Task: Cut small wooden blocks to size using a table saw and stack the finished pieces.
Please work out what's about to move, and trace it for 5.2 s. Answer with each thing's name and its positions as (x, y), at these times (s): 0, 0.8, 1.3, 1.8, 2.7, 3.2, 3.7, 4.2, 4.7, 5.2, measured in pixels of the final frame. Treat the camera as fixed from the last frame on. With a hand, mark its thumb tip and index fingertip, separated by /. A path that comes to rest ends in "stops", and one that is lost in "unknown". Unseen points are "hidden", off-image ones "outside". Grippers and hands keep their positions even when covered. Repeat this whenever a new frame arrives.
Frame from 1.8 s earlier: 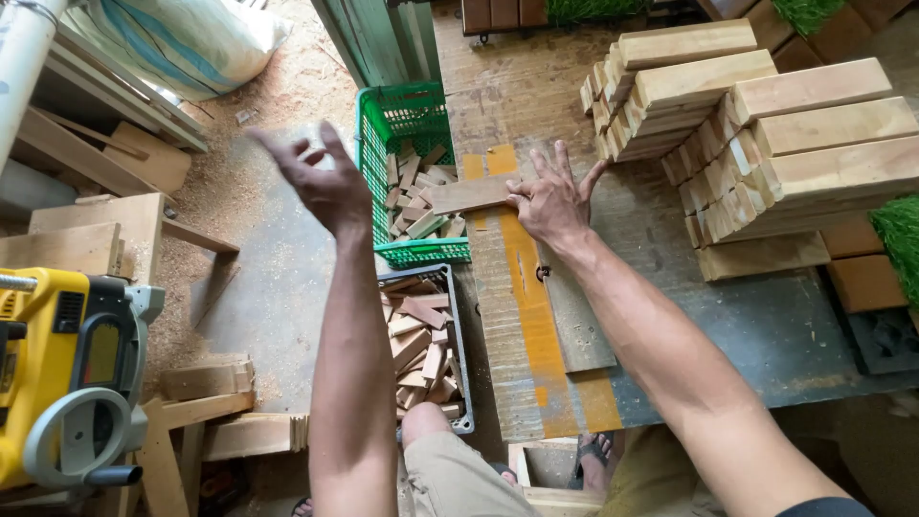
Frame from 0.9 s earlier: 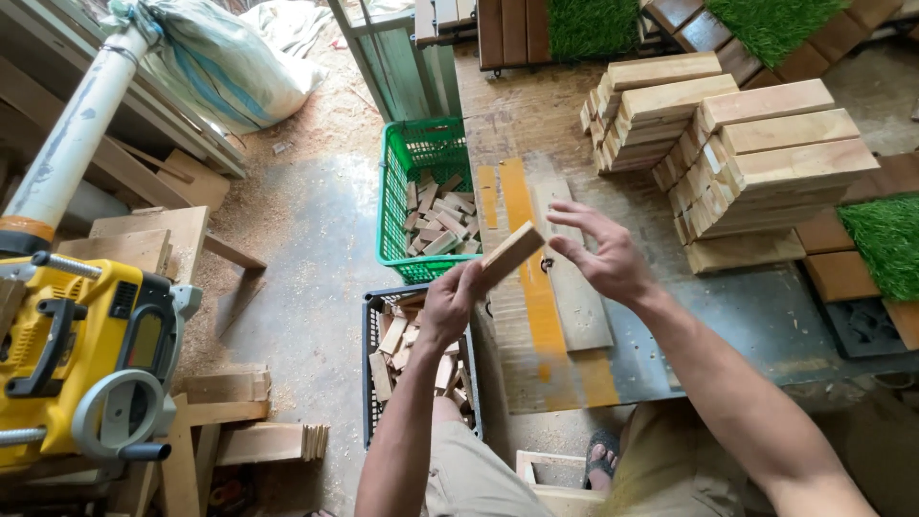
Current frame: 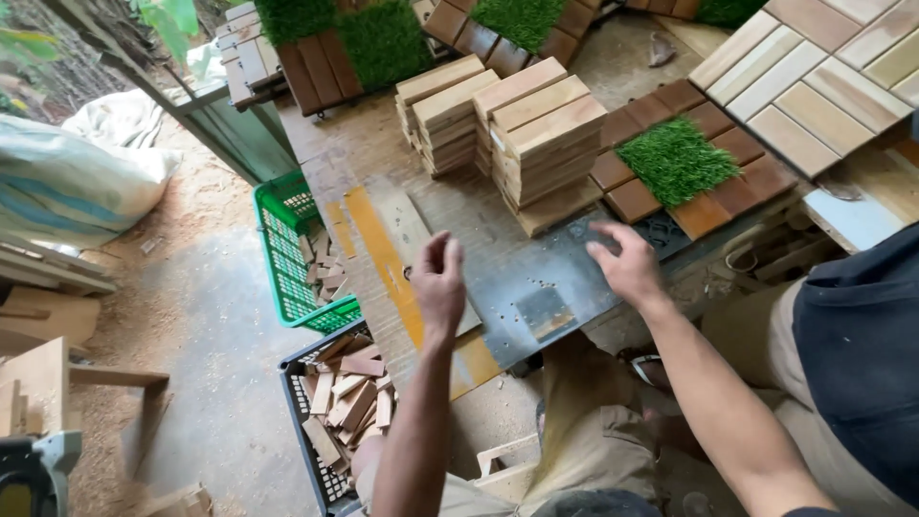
wooden slat: (556, 126) (412, 299) (389, 350) (378, 337) (344, 247) (342, 222) (356, 220) (376, 301) (375, 319) (362, 287)
left hand: (455, 243)/(449, 231) (401, 304)/(376, 290) (383, 358)/(359, 356) (406, 347)/(361, 345) (372, 268)/(332, 270) (366, 245)/(327, 245) (365, 245)/(352, 220) (385, 300)/(364, 302) (406, 334)/(351, 332) (393, 300)/(345, 308)
right hand: (590, 245)/(593, 226) (459, 294)/(455, 265) (440, 347)/(435, 327) (427, 330)/(428, 315) (393, 249)/(395, 246) (387, 225)/(383, 222) (394, 225)/(392, 212) (415, 324)/(405, 286) (424, 319)/(421, 304) (410, 286)/(412, 278)

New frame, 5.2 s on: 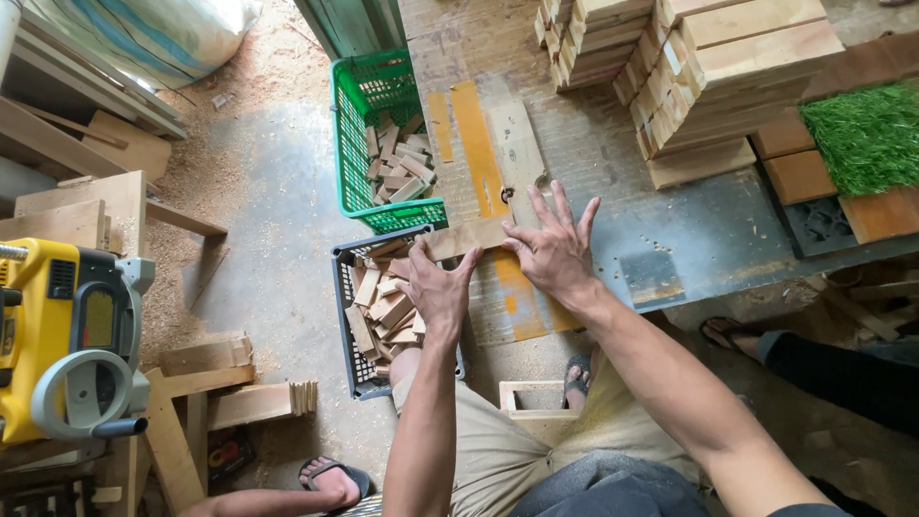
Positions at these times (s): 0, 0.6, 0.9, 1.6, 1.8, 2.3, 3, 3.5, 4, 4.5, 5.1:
wooden slat: (468, 238) (459, 190) (455, 166) (457, 136) (465, 148) (484, 246) hidden hidden hidden hidden hidden
wooden slat: (768, 52) (768, 52) (768, 52) (768, 52) (768, 52) (768, 52) (768, 52) (768, 52) (681, 243) (490, 307) (482, 297)
left hand: (479, 248)/(424, 241) (470, 201)/(415, 194) (467, 178)/(414, 173) (464, 148)/(395, 117) (468, 166)/(430, 141) (480, 270)/(458, 255) (521, 228)/(484, 190) (770, 269)/(740, 199) (609, 269)/(578, 224) (448, 298)/(443, 302) (480, 305)/(450, 288)
right hand: (503, 239)/(505, 229) (494, 191)/(493, 181) (491, 168)/(488, 158) (494, 138)/(487, 131) (499, 153)/(493, 131) (509, 247)/(506, 234) (643, 341)/(639, 322) (831, 242)/(883, 195) (700, 243)/(722, 224) (510, 304)/(508, 273) (505, 301)/(513, 287)

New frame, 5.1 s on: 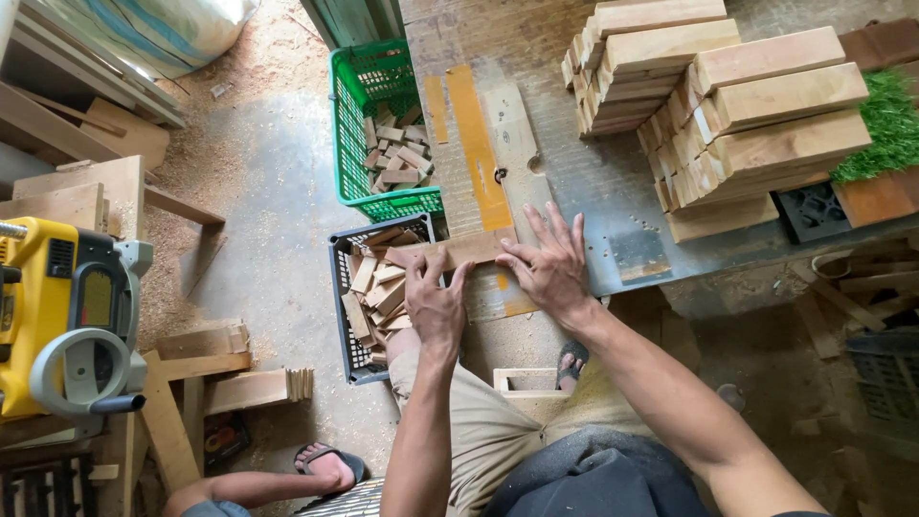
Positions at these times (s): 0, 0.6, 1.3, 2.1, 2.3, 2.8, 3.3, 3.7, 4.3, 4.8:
wooden slat: (472, 250) (460, 190) (461, 142) (469, 218) (470, 250) (473, 253) (458, 198) (453, 161) (448, 147) (478, 180)
left hand: (471, 265)/(443, 249) (459, 194)/(435, 184) (454, 152)/(436, 122) (478, 218)/(448, 213) (467, 255)/(415, 235) (480, 264)/(427, 253) (457, 201)/(412, 197) (454, 159)/(408, 157) (452, 151)/(402, 145) (463, 197)/(431, 192)
right hand: (495, 257)/(503, 246) (485, 185)/(490, 175) (483, 138)/(481, 132) (489, 246)/(487, 202) (501, 268)/(501, 241) (502, 255)/(503, 242) (485, 195)/(484, 183) (479, 155)/(474, 145) (479, 141)/(470, 124) (522, 167)/(521, 165)

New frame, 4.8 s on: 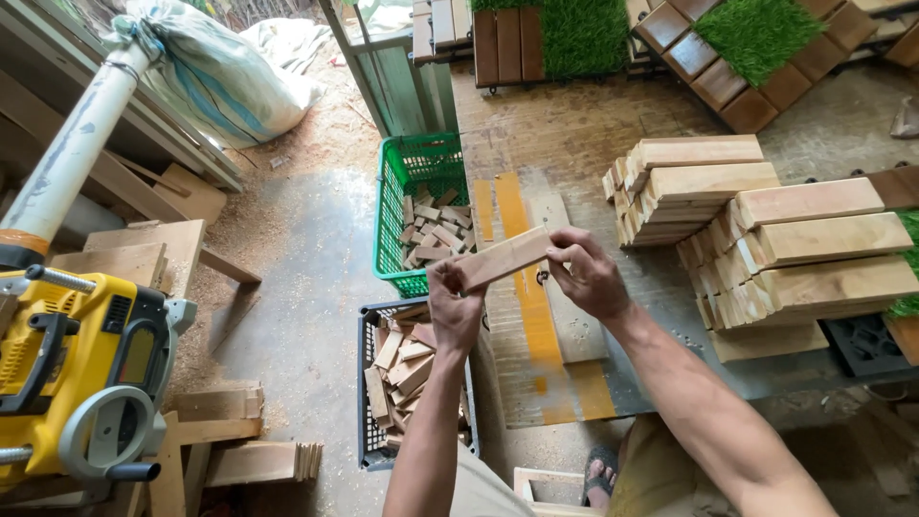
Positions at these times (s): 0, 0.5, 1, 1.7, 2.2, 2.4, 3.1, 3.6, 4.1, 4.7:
wooden slat: (503, 258) (486, 280) hidden hidden hidden hidden hidden hidden hidden hidden
wooden slat: (840, 283) (840, 283) (840, 283) (842, 299) (558, 310) (509, 324) (490, 298) (482, 239) (481, 210) (493, 208)
left hand: (489, 276)/(459, 269) (473, 302)/(458, 280) (483, 238)/(464, 229) (760, 340)/(708, 270) (508, 320)/(485, 300) (469, 319)/(450, 307) (497, 309)/(450, 297) (489, 255)/(445, 245) (487, 227)/(446, 217) (492, 232)/(478, 205)
right hand: (547, 252)/(546, 251) (548, 269)/(523, 249) (579, 295)/(566, 282) (805, 306)/(834, 277) (579, 313)/(580, 300) (537, 315)/(540, 298) (520, 305)/(524, 300) (513, 252)/(513, 247) (514, 223)/(510, 216) (527, 218)/(524, 208)

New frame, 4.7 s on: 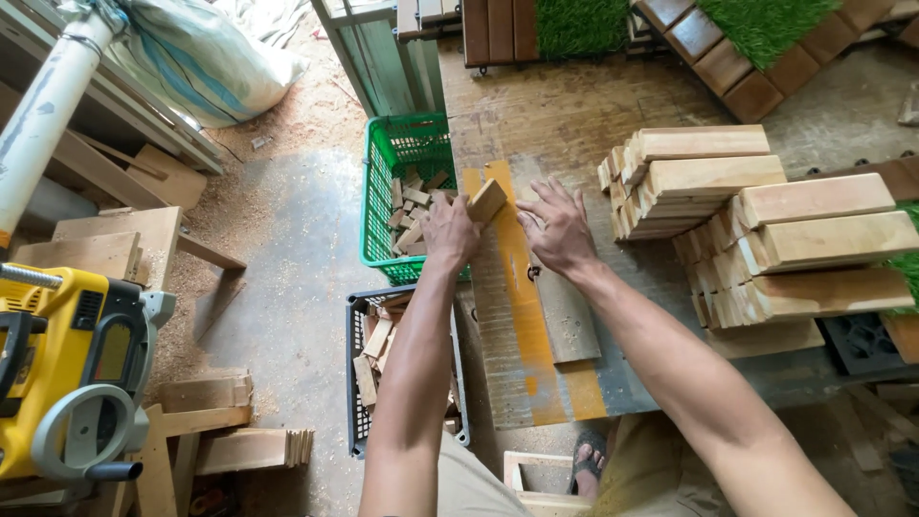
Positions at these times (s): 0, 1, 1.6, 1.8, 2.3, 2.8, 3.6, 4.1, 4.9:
wooden slat: (482, 205) (482, 317) (481, 292) (476, 264) (472, 225) (471, 201) (479, 220) (510, 294) hidden
left hand: (482, 227)/(467, 198) (478, 330)/(434, 309) (474, 307)/(436, 289) (472, 278)/(434, 264) (469, 243)/(435, 232) (470, 215)/(439, 207) (464, 242)/(453, 241) (510, 311)/(493, 282) (601, 279)/(586, 248)
right hand: (520, 216)/(517, 205) (510, 327)/(511, 305) (510, 296)/(519, 288) (505, 266)/(513, 262) (503, 231)/(507, 222) (502, 208)/(502, 192) (524, 212)/(540, 193) (527, 263)/(523, 234) (697, 332)/(693, 311)

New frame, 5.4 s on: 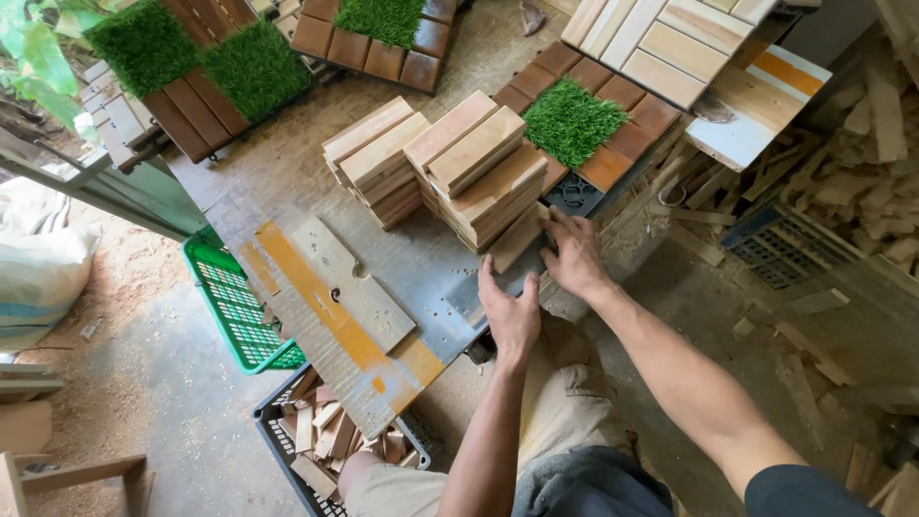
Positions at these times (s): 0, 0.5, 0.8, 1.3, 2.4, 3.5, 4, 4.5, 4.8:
wooden slat: (503, 184) (550, 230) (551, 230) (504, 190) (493, 189) (361, 357) (340, 333) (317, 293) (306, 273)
stack of wooden slats: (507, 215) (527, 229) (529, 229) (508, 210) (497, 203) stops
left hand: (536, 277)/(489, 255) (533, 277)/(481, 252) (541, 277)/(476, 245) (496, 236)/(452, 228) (480, 231)/(438, 205) (328, 384)/(314, 386) (344, 339)/(296, 357) (320, 296)/(275, 315) (307, 279)/(256, 293)
right hand: (543, 252)/(541, 225) (548, 257)/(552, 215) (546, 246)/(555, 194) (520, 204)/(549, 149) (513, 197)/(524, 164) (380, 355)/(381, 334) (360, 322)/(365, 313) (335, 283)/(333, 275) (327, 262)/(323, 256)

